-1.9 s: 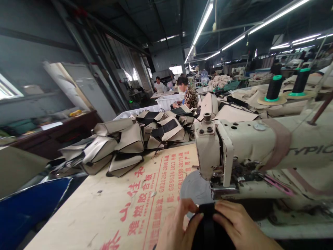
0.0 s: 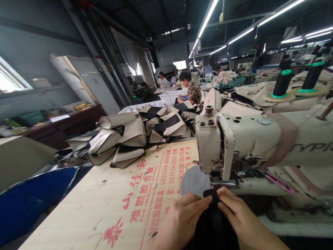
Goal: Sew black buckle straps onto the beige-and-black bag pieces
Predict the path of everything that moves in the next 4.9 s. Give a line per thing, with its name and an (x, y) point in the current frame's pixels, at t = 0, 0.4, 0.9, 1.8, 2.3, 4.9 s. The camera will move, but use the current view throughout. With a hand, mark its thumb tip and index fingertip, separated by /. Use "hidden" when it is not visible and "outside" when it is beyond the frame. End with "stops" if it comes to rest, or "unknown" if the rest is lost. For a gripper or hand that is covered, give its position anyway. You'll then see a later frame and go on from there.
beige-and-black bag piece with black buckle strap: (213, 225) (217, 227) (218, 224) (207, 245) (213, 232) (166, 186)
left hand: (204, 209)/(213, 201) (207, 204)/(217, 204) (210, 201)/(216, 204) (204, 216)/(212, 208) (208, 203)/(216, 206) (210, 183)/(199, 184)
right hand: (219, 205)/(216, 210) (224, 208)/(220, 199) (222, 201)/(217, 205) (220, 201)/(219, 207) (221, 206)/(214, 204) (213, 187)/(206, 188)

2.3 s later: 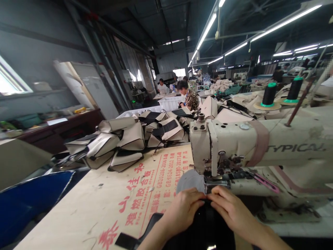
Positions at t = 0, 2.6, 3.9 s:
beige-and-black bag piece with black buckle strap: (206, 228) (164, 187) (167, 182)
left hand: (201, 202)/(209, 205) (204, 184)/(195, 186) (198, 179)/(199, 191)
right hand: (213, 204)/(207, 203) (207, 188)/(202, 190) (206, 185)/(202, 191)

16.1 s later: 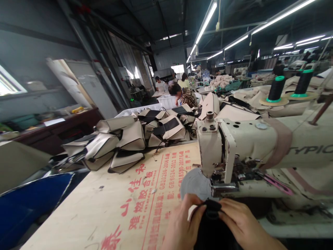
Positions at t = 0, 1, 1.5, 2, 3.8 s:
beige-and-black bag piece with black buckle strap: (212, 231) (212, 241) (216, 241) (217, 249) (177, 219)
left hand: (201, 210)/(204, 207) (203, 224)/(210, 222) (206, 217)/(211, 218) (199, 229)/(205, 222) (218, 187)/(202, 191)
right hand: (220, 214)/(213, 214) (223, 226)/(210, 217) (221, 219)/(215, 222) (220, 218)/(217, 225) (216, 196)/(211, 197)

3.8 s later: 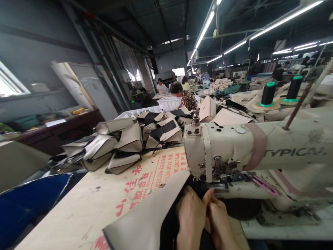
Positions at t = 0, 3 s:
beige-and-black bag piece with black buckle strap: (166, 219) (175, 216)
left hand: (208, 188)/(193, 192) (198, 186)/(192, 199)
right hand: (205, 197)/(201, 199) (221, 209)/(218, 208)

